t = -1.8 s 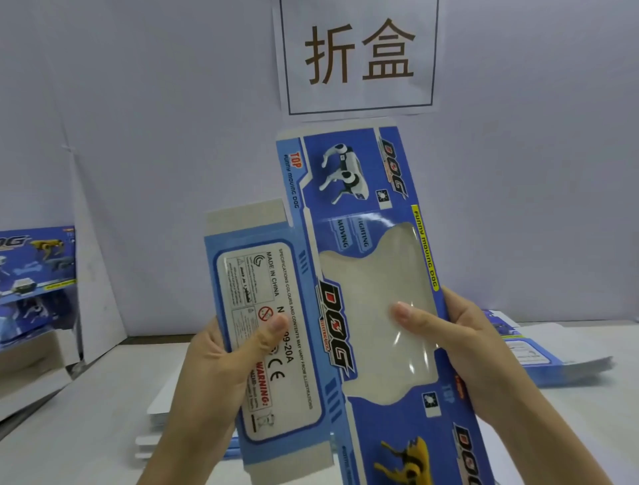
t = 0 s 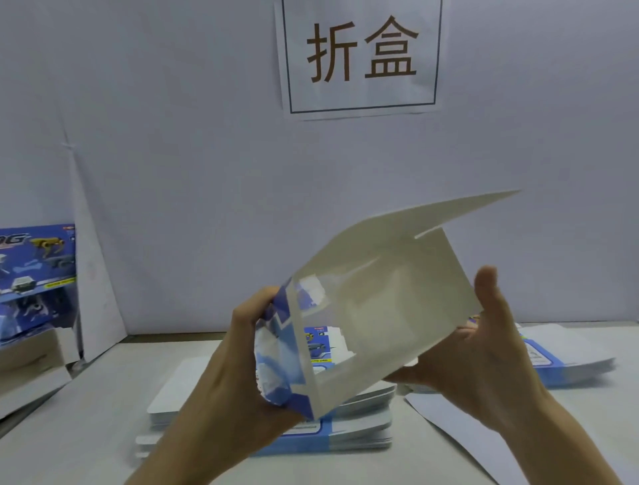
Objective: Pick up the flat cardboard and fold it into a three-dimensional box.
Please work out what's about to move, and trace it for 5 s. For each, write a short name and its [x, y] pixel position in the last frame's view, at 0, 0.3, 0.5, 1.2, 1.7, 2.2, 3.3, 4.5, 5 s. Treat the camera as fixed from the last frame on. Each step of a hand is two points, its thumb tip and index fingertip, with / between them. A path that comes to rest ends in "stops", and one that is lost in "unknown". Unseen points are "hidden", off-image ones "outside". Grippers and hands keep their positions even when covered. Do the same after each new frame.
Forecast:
blue robot dog toy box: hidden hidden hidden [344, 343] [352, 337] [351, 323] [325, 349] [322, 309] [319, 315]

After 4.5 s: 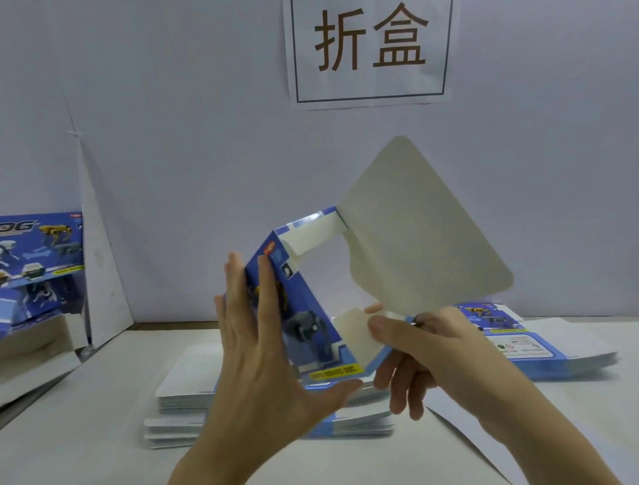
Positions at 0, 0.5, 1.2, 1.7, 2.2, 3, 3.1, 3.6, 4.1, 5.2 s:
blue robot dog toy box: [329, 295] [327, 301] [323, 309] [310, 314] [307, 319] [294, 326] [295, 321] [292, 332] [292, 332] [285, 339]

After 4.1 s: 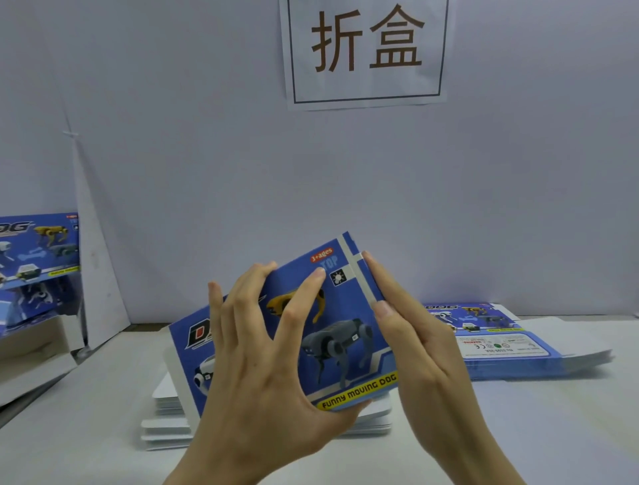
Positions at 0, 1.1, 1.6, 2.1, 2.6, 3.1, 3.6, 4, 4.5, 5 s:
blue robot dog toy box: [290, 332] [283, 339] [346, 257] [298, 295] [346, 317] [341, 327] [325, 330] [328, 326] [325, 329] [315, 320]
left hand: [374, 391]/[319, 268] [362, 390]/[322, 265] [309, 314]/[234, 234] [312, 343]/[292, 297] [330, 360]/[311, 283] [303, 328]/[306, 283] [280, 324]/[286, 284] [284, 331]/[288, 282] [283, 321]/[293, 295] [255, 316]/[256, 311]
right hand: [375, 307]/[356, 253] [335, 375]/[361, 255] [386, 305]/[418, 247] [391, 304]/[395, 256] [396, 300]/[374, 286] [398, 304]/[377, 300] [381, 313]/[352, 313] [388, 311]/[388, 350] [379, 310]/[382, 359] [369, 316]/[372, 357]

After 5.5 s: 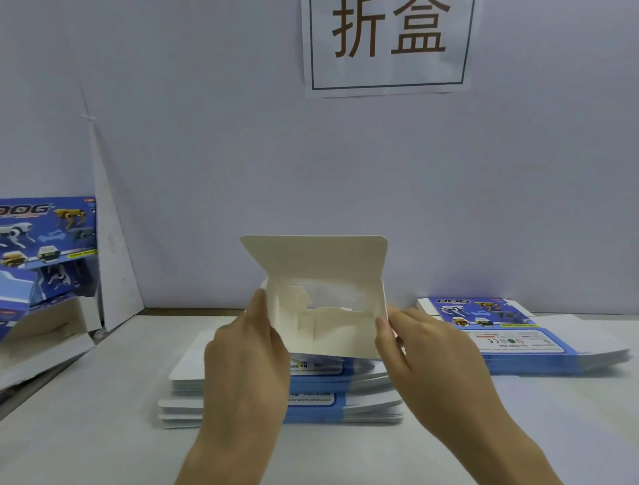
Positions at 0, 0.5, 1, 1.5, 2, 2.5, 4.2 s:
blue robot dog toy box: [326, 310] [356, 303] [365, 293] [371, 323] [380, 320] [362, 318] [354, 320]
left hand: [260, 319]/[265, 302] [323, 298]/[309, 258] [365, 357]/[314, 258] [350, 330]/[341, 313] [352, 315]/[347, 290] [333, 314]/[339, 324] [372, 389]/[295, 230]
right hand: [380, 312]/[376, 330] [409, 302]/[431, 347] [423, 311]/[403, 299] [470, 284]/[423, 237] [417, 323]/[405, 260] [397, 336]/[406, 261] [409, 290]/[389, 297]

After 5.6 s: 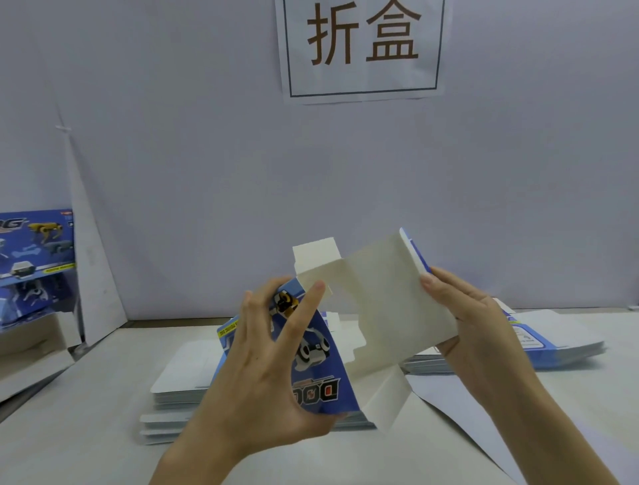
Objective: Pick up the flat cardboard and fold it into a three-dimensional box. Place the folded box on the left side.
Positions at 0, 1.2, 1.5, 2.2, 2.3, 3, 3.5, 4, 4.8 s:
blue robot dog toy box: [319, 335] [309, 321] [306, 323] [316, 327] [306, 322] [176, 263] outside stops
left hand: [349, 416]/[325, 280] [288, 310]/[286, 341] [286, 310]/[287, 335] [288, 314]/[294, 331] [285, 313]/[291, 316] [167, 291]/[189, 298] [278, 370]/[277, 338] [280, 382]/[284, 346] [273, 427]/[275, 386]
right hand: [424, 281]/[404, 267] [351, 325]/[368, 274] [356, 334]/[364, 282] [336, 372]/[374, 281] [337, 367]/[364, 273] outside/[308, 372] outside/[321, 388] [322, 400]/[317, 358] [321, 406]/[316, 371]

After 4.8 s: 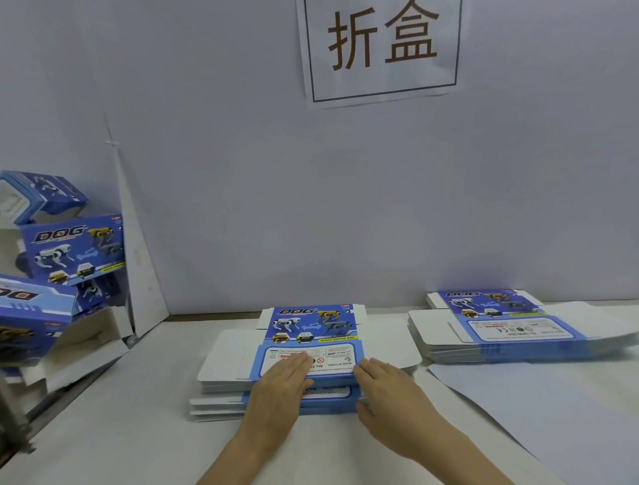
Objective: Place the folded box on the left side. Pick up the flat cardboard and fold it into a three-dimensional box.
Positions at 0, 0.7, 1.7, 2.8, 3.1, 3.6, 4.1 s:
blue robot dog toy box: [310, 343] [307, 348] [345, 262] [354, 296] [360, 298] [358, 297] [365, 298]
left hand: [307, 410]/[307, 372] [303, 405]/[308, 374] [290, 255]/[268, 220] [307, 293]/[293, 269] [312, 294]/[304, 268] [312, 293]/[302, 269] [318, 291]/[308, 267]
right hand: [351, 390]/[345, 358] [339, 392]/[335, 373] [404, 258]/[407, 241] [390, 285]/[381, 276] [402, 285]/[392, 277] [400, 286]/[393, 273] [401, 287]/[402, 276]

